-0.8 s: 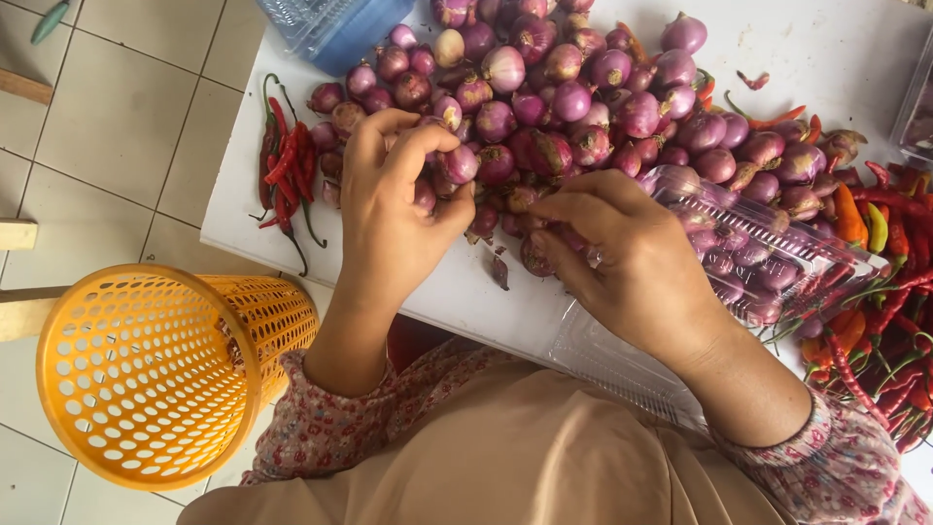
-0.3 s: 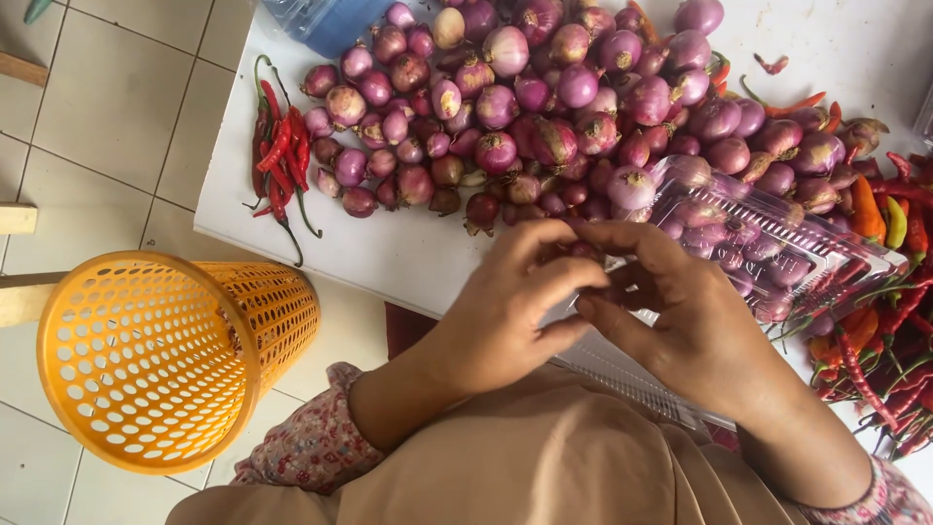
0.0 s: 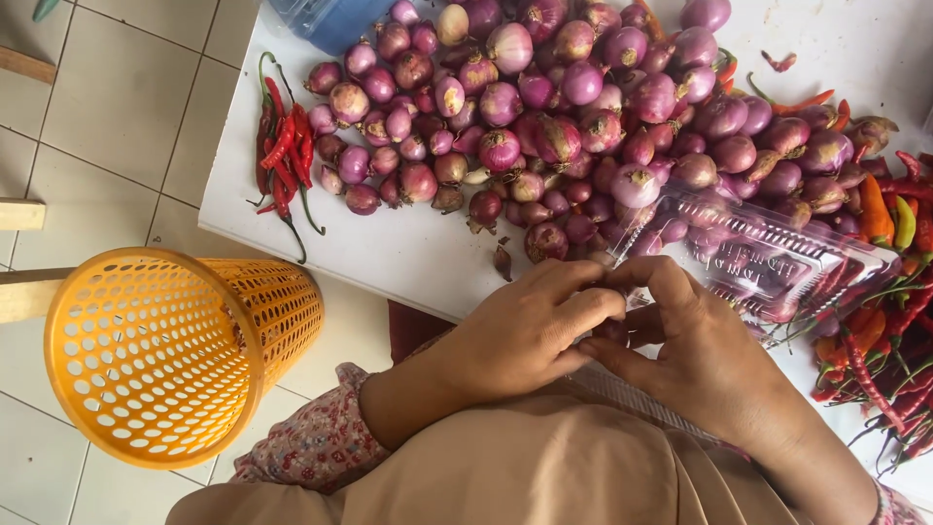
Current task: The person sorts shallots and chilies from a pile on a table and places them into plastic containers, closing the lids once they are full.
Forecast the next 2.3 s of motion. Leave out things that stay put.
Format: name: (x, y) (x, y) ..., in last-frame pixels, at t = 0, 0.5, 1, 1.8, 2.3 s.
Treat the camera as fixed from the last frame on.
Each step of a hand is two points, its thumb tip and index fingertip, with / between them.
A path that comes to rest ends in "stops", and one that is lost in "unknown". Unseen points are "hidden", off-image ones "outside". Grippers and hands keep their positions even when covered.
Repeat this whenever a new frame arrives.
purple shallot: (612, 330) (614, 351) (592, 349) stops
small pink shallot: hidden hidden hidden (500, 148) (528, 185)
left hand: (586, 353)/(618, 311) (604, 355)/(614, 326) (584, 302)/(575, 283) (491, 177)/(503, 129) (508, 187)/(537, 169)
right hand: (596, 352)/(608, 288) (603, 385)/(603, 302) (606, 368)/(610, 328) (598, 216)/(606, 184) (605, 202)/(654, 171)

